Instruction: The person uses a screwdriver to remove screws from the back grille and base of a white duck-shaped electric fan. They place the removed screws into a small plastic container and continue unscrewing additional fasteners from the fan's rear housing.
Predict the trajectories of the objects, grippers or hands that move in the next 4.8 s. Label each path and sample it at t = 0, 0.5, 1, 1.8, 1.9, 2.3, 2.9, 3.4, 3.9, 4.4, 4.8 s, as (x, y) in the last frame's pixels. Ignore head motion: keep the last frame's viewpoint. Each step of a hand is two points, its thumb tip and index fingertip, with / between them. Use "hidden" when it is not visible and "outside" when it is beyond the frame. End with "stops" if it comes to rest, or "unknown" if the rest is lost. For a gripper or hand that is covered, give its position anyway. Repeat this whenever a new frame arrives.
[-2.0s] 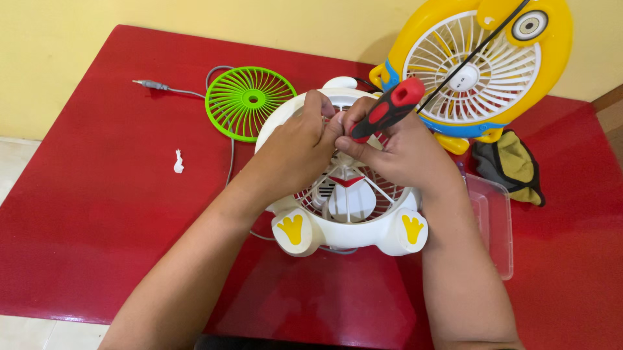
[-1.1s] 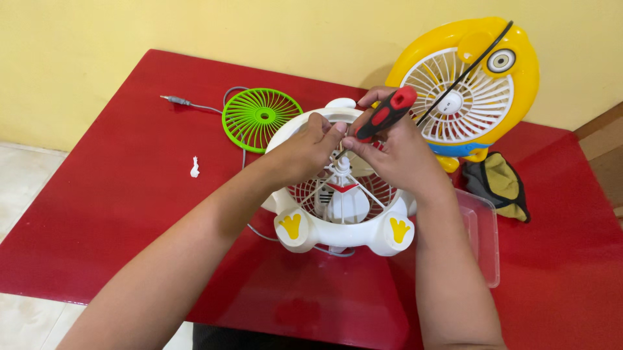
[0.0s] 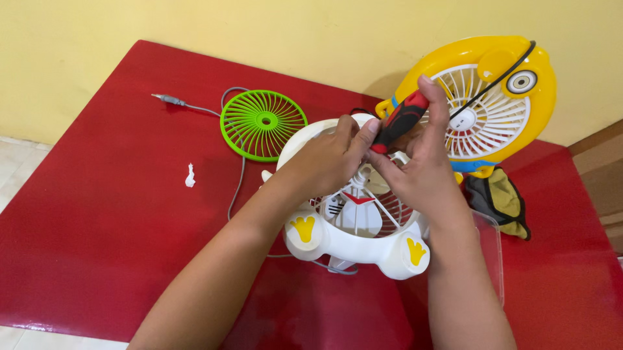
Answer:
red and black screwdriver: (397, 123) (376, 108) (378, 115) (382, 118) (383, 117) (382, 116) (386, 113) (387, 111) (390, 113) (388, 117) (393, 113)
left hand: (373, 144)/(374, 119) (356, 113)/(349, 123) (365, 105)/(356, 126) (375, 129)/(384, 96) (368, 119)/(355, 136) (375, 125)/(385, 97) (367, 143)/(380, 100) (369, 140)/(381, 99) (366, 147)/(380, 98) (367, 146)/(384, 100) (374, 131)/(383, 102)
right hand: (365, 153)/(422, 77) (370, 108)/(384, 74) (379, 111)/(400, 78) (395, 112)/(412, 78) (386, 116)/(410, 80) (394, 113)/(408, 78) (373, 120)/(414, 80) (376, 121)/(412, 74) (378, 121)/(418, 77) (391, 120)/(418, 75) (404, 119)/(426, 71)

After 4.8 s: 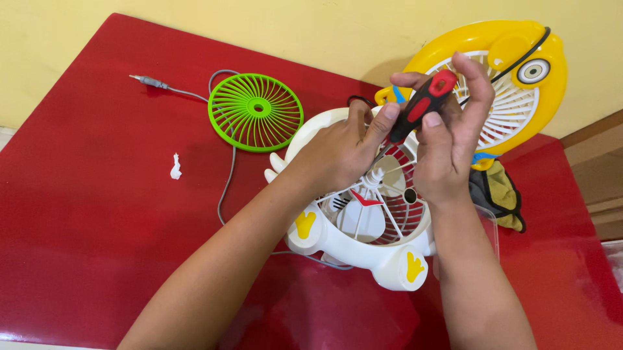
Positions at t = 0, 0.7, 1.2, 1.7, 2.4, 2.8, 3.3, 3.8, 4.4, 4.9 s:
red and black screwdriver: (415, 111) (417, 111) (415, 109) (445, 114) (460, 125) (449, 126) (451, 125) (454, 125) (455, 123) (433, 136)
left hand: (385, 127)/(395, 95) (386, 137)/(400, 95) (384, 134)/(395, 98) (396, 136)/(405, 106) (399, 117)/(370, 130) stops
right hand: (428, 118)/(455, 65) (401, 121)/(446, 72) (400, 123)/(446, 66) (447, 115)/(504, 72) (454, 126)/(506, 89) (438, 128)/(487, 90) (440, 127)/(491, 84) (447, 127)/(494, 89) (466, 123)/(504, 87) (422, 145)/(479, 113)

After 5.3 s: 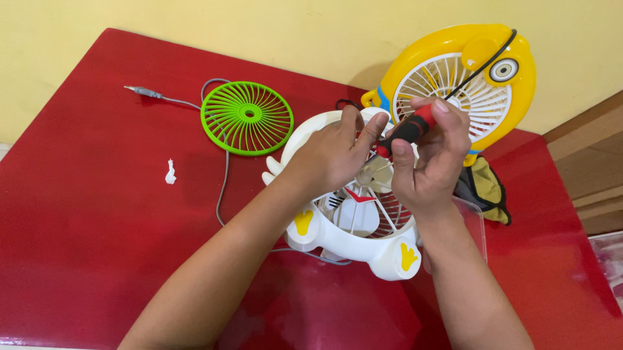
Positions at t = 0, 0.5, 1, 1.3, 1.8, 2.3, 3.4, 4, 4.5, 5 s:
white duck-shaped fan: (357, 187) (357, 188) (360, 186) (364, 186) (369, 185) (376, 189) (365, 184) stops
red and black screwdriver: (404, 133) (406, 133) (394, 115) (400, 114) (410, 114) (413, 120) (386, 112) (375, 112) (380, 102) (370, 104)
left hand: (382, 117)/(356, 128) (381, 117)/(355, 130) (374, 110)/(353, 129) (378, 114)/(356, 128) (391, 117)/(371, 131) (405, 158)/(410, 131) (387, 133)/(401, 100) (390, 143)/(380, 108) (385, 134)/(387, 119) (371, 133)/(387, 112)
right hand: (395, 143)/(440, 112) (398, 141)/(442, 111) (385, 115)/(419, 89) (381, 105)/(416, 79) (419, 115)/(443, 80) (420, 134)/(456, 90) (375, 179)/(382, 157) (371, 175)/(378, 163) stops

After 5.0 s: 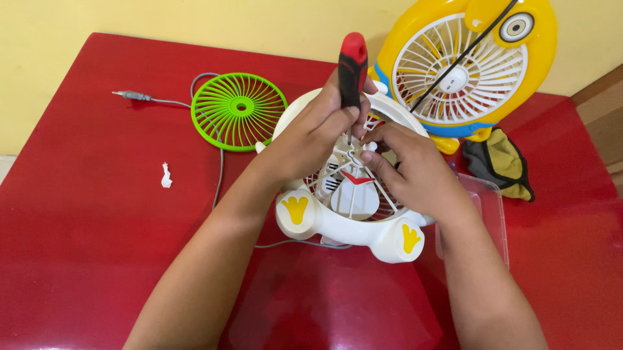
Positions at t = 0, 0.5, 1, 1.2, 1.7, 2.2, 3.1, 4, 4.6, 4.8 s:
red and black screwdriver: (350, 83) (346, 70) (346, 66) (360, 79) (499, 117) (546, 154) (495, 194) (476, 191) (479, 185) (478, 185)
small white plastic knob: (368, 150) (371, 141) (377, 140) (382, 140) (478, 167) (514, 185) (510, 192) (494, 193) (490, 200) (487, 201)
left hand: (354, 114)/(370, 89) (362, 105)/(359, 71) (362, 98)/(355, 84) (369, 111)/(358, 91) (502, 162)/(492, 119) (557, 198)/(550, 162) (502, 206)/(498, 188) (491, 206)/(481, 183) (481, 205)/(474, 183) (480, 206)/(471, 188)
right hand: (363, 158)/(367, 144) (366, 145)/(371, 129) (377, 140)/(376, 131) (384, 142)/(383, 135) (486, 170)/(478, 162) (509, 190)/(504, 183) (509, 187)/(501, 183) (498, 189)/(486, 177) (492, 204)/(491, 192) (489, 207)/(488, 192)

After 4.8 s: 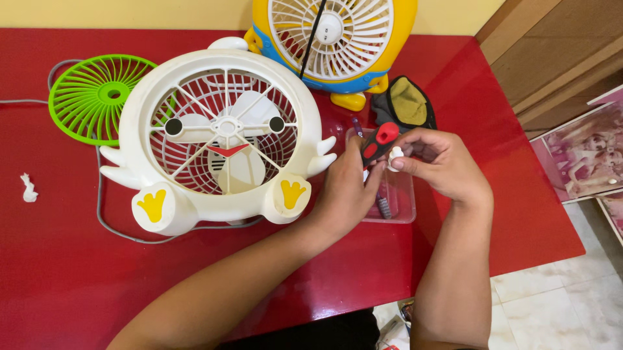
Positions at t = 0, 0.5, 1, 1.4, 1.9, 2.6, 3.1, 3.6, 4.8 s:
red and black screwdriver: (378, 144) (387, 162) (384, 162) (374, 161) (425, 150) (447, 133) (446, 131) (452, 125) (448, 173)
small white plastic knob: (395, 158) hidden hidden hidden (384, 165) (382, 175) (386, 179) (387, 167) (377, 151)
left hand: (382, 165)/(371, 147) (376, 168)/(376, 154) (385, 171)/(381, 151) (381, 173)/(372, 148) (382, 179)/(375, 148) (389, 183)/(387, 169) (392, 191)/(392, 170) (388, 184)/(388, 153) (383, 158)/(381, 140)
right hand: (397, 163)/(396, 149) (395, 172)/(395, 150) (392, 163)/(395, 150) (391, 154)/(396, 133) (432, 159)/(430, 138) (459, 111)/(456, 117) (457, 109)/(454, 115) (437, 126)/(463, 107) (461, 175)/(465, 166)

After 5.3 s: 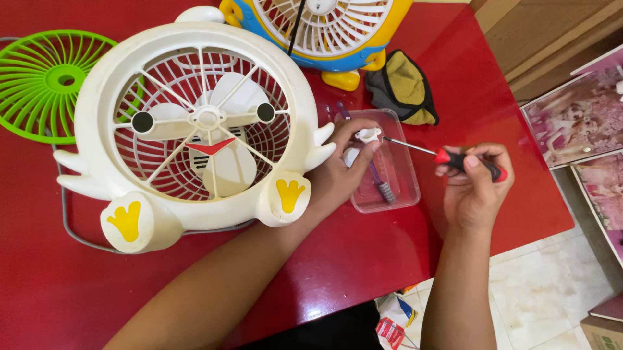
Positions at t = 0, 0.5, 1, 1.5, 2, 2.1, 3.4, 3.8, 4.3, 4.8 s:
white duck-shaped fan: (201, 124) (201, 124) (201, 124) (201, 124) (201, 124) (201, 124) (191, 105) (197, 108) (159, 110) (156, 74)
red and black screwdriver: (455, 160) (450, 167) (461, 172) (475, 174) (412, 141) (382, 132) (352, 152) (348, 143) (344, 168) (259, 67)
small white plastic knob: (368, 135) (378, 147) (381, 152) (386, 172) (394, 205) stops
clear plastic container: (378, 161) (378, 161) (380, 156) (367, 155) (371, 187) stops
left hand: (378, 145)/(374, 127) (386, 156)/(377, 138) (381, 160)/(389, 137) (426, 203)/(435, 174) (261, 188)/(258, 159) (165, 142)/(138, 108) (104, 139)/(25, 86) (112, 151)/(5, 113) (69, 129)/(4, 87) (62, 118)/(86, 78)
right hand: (473, 157)/(478, 150) (462, 158)/(473, 159) (480, 156)/(487, 166) (499, 164)/(508, 171) (413, 146)/(440, 136) (367, 139)/(396, 130) (326, 145)/(349, 103) (326, 139)/(341, 103) (309, 159)/(324, 128) (199, 117)/(209, 69)

